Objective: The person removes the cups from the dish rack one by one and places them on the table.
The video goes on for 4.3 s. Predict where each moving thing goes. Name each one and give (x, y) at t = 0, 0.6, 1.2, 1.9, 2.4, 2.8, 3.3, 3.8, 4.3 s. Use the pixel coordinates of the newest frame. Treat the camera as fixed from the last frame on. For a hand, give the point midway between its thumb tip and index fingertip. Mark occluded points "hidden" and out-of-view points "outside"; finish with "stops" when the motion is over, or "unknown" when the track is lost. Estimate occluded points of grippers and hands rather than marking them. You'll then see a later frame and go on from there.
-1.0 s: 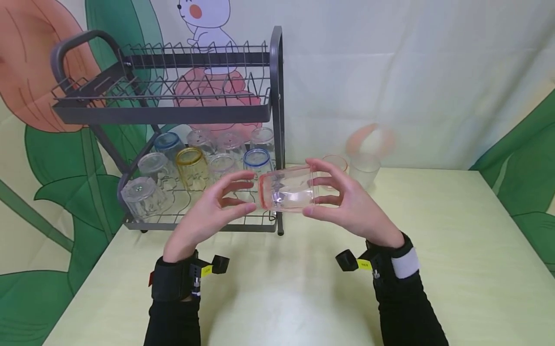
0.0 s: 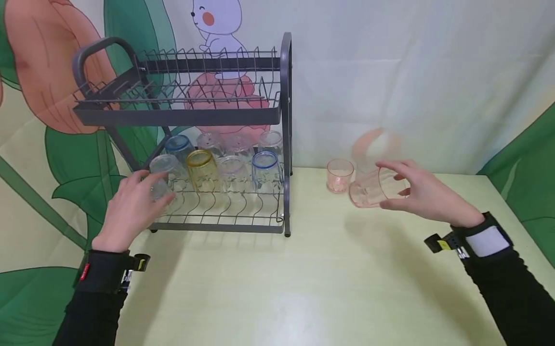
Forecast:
pink glass cup: (372, 188) (405, 186) (410, 182) (403, 182) (397, 180) stops
right hand: (360, 183) (384, 179) (386, 174) (378, 175) (371, 173) (367, 173) (369, 173) (369, 168) (373, 159)

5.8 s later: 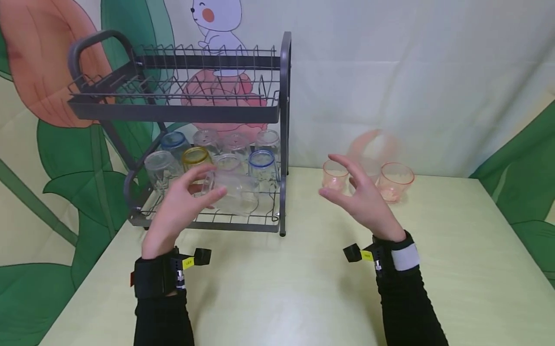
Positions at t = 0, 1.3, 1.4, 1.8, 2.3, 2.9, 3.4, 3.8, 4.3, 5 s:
clear faceted glass cup: (223, 190) (278, 188) (278, 188) (283, 187) (292, 187) (319, 186) (339, 193) (351, 209) (383, 222) (416, 204)
left hand: (221, 177) (258, 178) (259, 178) (265, 178) (273, 181) (268, 189) (263, 176) (266, 164) stops
right hand: (314, 172) (287, 179) (287, 178) (291, 177) (299, 178) (322, 175) (329, 180) (334, 198) (360, 206) (388, 189)

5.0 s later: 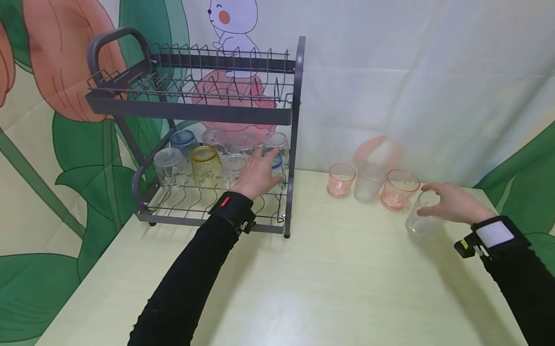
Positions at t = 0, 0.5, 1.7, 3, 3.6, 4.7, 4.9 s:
clear faceted glass cup: (424, 214) (430, 201) (426, 197) (441, 206) stops
blue glass cup: (273, 173) (275, 175) (273, 175) (273, 175) (270, 178) (260, 189) (265, 192)
left hand: (274, 163) (275, 166) (275, 166) (271, 165) (266, 165) (251, 176) (252, 178)
right hand: (395, 197) (402, 189) (399, 184) (400, 178) (389, 177) (350, 182) (347, 183)

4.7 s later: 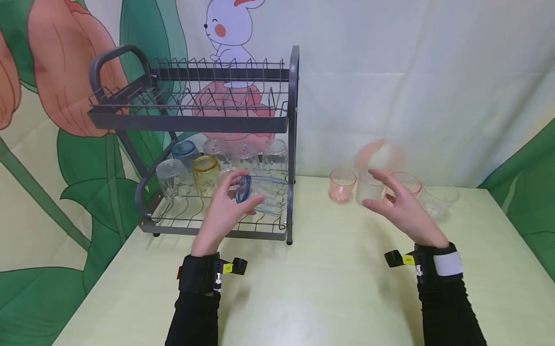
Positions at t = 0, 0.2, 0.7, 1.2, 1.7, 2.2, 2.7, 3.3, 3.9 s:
blue glass cup: (261, 193) (265, 196) (275, 195) (287, 200) (299, 200) (306, 199) (308, 198) (311, 200) (328, 198)
left hand: (252, 181) (253, 184) (260, 185) (269, 188) (279, 189) (286, 189) stops
right hand: (350, 184) (347, 185) (336, 188) (317, 191) (310, 192) (310, 191) (311, 190) (314, 192) (325, 190)

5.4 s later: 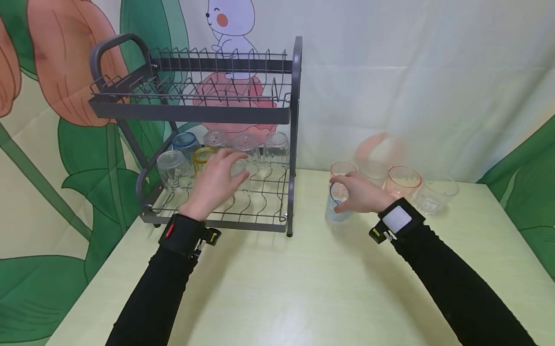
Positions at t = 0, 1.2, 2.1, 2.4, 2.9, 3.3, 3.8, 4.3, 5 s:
clear glass tumbler: (236, 182) (236, 183) (236, 183) (236, 183) (237, 184) (237, 184) (238, 184) (242, 182) (247, 181)
right hand: (320, 193) (321, 186) (320, 186) (320, 186) (319, 184) (319, 183) (320, 175) (316, 176) (306, 179)

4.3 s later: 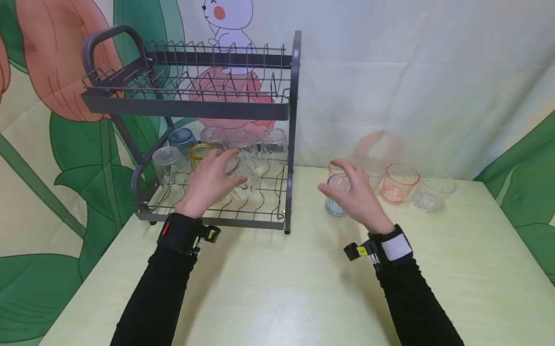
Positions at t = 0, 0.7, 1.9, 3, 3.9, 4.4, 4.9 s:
clear glass tumbler: (239, 180) (245, 179) (274, 181) (282, 185) (297, 187) (321, 184) (348, 178)
left hand: (240, 165) (240, 164) (257, 172) (264, 177) (267, 180) (249, 171) (231, 162)
right hand: (314, 173) (304, 176) (282, 177) (286, 177) (299, 179) (317, 175) (340, 169)

